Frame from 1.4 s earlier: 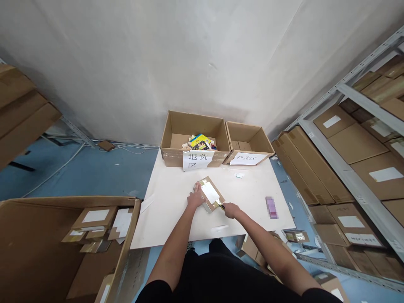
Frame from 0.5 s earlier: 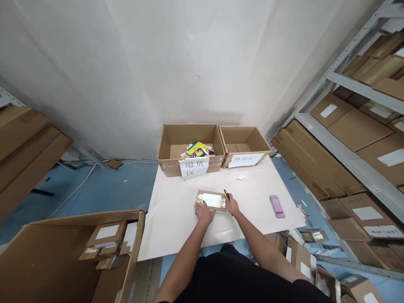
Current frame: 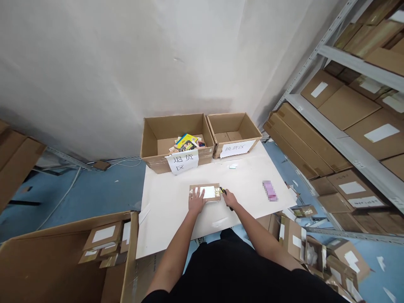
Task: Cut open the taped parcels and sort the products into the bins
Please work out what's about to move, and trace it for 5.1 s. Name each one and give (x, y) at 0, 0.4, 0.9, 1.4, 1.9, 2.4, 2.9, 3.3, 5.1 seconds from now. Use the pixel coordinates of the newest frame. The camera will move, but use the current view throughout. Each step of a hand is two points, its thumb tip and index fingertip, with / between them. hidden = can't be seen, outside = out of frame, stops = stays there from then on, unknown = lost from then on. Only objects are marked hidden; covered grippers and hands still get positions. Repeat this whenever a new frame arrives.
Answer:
taped cardboard parcel with white label: (206, 194) (206, 193) (207, 192) (210, 193) (202, 194) (203, 196) (202, 195) (204, 196) (222, 196)
black and yellow utility knife: (226, 198) (228, 202) (227, 201) (225, 183) (223, 183) (221, 193) (223, 199) (234, 210) (239, 185)
right hand: (224, 192)/(223, 194) (224, 197)/(224, 198) (222, 199)/(226, 199) (219, 183)/(225, 182) (217, 184)/(223, 182) (220, 194)/(220, 194) (221, 200)/(222, 200) (232, 202)/(234, 208) unknown

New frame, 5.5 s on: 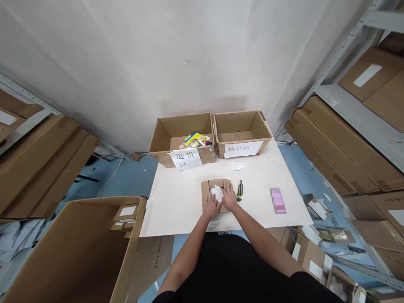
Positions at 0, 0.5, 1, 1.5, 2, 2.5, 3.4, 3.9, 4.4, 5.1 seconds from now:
white packing paper: (217, 194) (217, 194) (217, 194) (217, 194) (216, 190) (215, 185) (213, 181) (210, 172) (180, 192) (180, 192)
left hand: (221, 202)/(220, 203) (216, 215)/(216, 211) (217, 206)/(216, 206) (214, 206)/(212, 206) (213, 200)/(212, 186) (209, 186)/(209, 171) (208, 185)/(207, 171) (208, 186)/(208, 174) (207, 185)/(210, 179) (204, 184)/(207, 182)
right hand: (224, 198)/(221, 189) (222, 194)/(218, 182) (221, 181)/(218, 177) (218, 179)/(213, 172) (218, 177)/(215, 170) (216, 196)/(211, 186) (218, 189)/(216, 178) (213, 180)/(212, 177) (213, 188)/(213, 181) (218, 194)/(217, 186)

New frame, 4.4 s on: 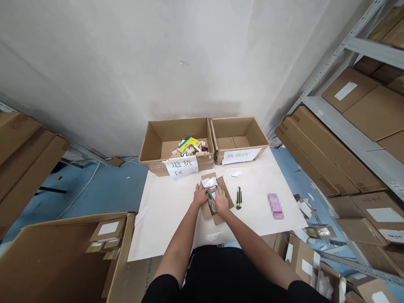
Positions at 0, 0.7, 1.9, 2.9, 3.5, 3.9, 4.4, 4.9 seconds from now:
taped cardboard parcel with white label: (215, 198) (212, 200) (181, 207) (175, 207) stops
small green and white product box: (212, 197) (222, 204) (220, 196) (223, 194) (223, 197) (222, 197) (221, 197) (224, 200)
pale lidded tumbler: hidden hidden hidden hidden hidden (220, 195) (221, 195) (237, 177)
left hand: (206, 195)/(209, 187) (204, 194)/(207, 191) (171, 197)/(163, 185) (217, 185)/(211, 177) (217, 190)/(221, 189) (221, 203)/(221, 187) (222, 203)/(221, 189) unknown
right hand: (214, 198)/(213, 190) (222, 206)/(221, 197) (221, 199)/(222, 185) (222, 197)/(225, 185) (228, 194)/(224, 192) (222, 198)/(222, 189) (220, 201)/(222, 193) (236, 173)/(237, 156)

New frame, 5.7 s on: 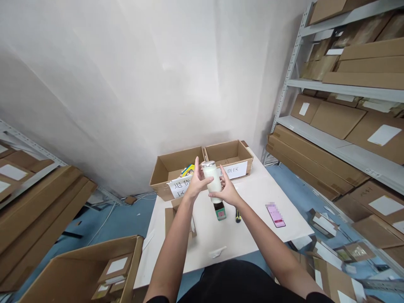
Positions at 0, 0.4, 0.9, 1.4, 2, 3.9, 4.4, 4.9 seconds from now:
left hand: (212, 177)/(198, 158) (214, 173)/(199, 157) (217, 172)/(202, 157) (217, 172)/(203, 159) (215, 174)/(201, 162) (219, 205)/(218, 199) (219, 210)/(221, 205) (222, 212)/(221, 203)

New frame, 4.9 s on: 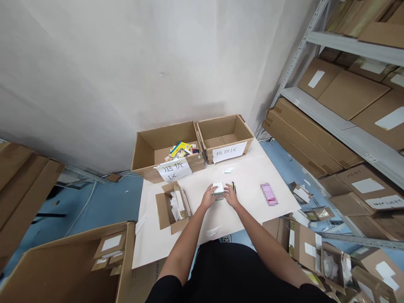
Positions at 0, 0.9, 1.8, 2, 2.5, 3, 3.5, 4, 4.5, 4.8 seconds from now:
taped cardboard parcel with white label: (175, 207) (175, 207) (175, 207) (175, 207) (174, 209) (193, 195) (291, 185) (402, 260) (344, 263) hidden
small green and white product box: (218, 191) (210, 135) (208, 149) hidden hidden hidden hidden hidden hidden hidden
left hand: (218, 196)/(217, 187) (208, 141)/(204, 131) (189, 166)/(184, 156) (177, 189)/(174, 177) (181, 230)/(179, 226) (192, 215)/(194, 215) (281, 205)/(282, 204) (385, 268)/(400, 276) (326, 228)/(334, 216) (257, 225)/(258, 209)
right hand: (223, 195)/(223, 185) (213, 140)/(212, 134) (209, 163)/(208, 151) (193, 183)/(191, 170) (182, 222)/(178, 214) (205, 215)/(203, 197) (292, 210)/(291, 206) outside (352, 230)/(351, 217) (273, 214)/(269, 201)

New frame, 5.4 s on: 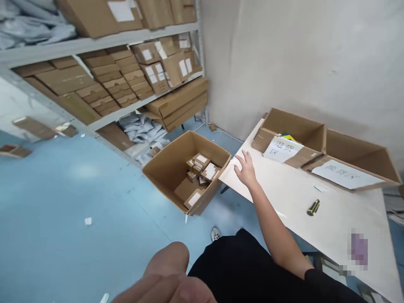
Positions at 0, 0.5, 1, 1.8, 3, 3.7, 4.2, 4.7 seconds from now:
small cardboard parcel with white label: (201, 160) (201, 160) (201, 160) (200, 157) (199, 135) (267, 180) (281, 177) (280, 178)
right hand: (236, 165)/(235, 156) (204, 146)/(201, 138) (195, 147)/(191, 141) (208, 161)/(206, 157) (208, 143)/(204, 137) (269, 194)/(270, 186) (289, 195)/(291, 184) (319, 207)/(324, 200)

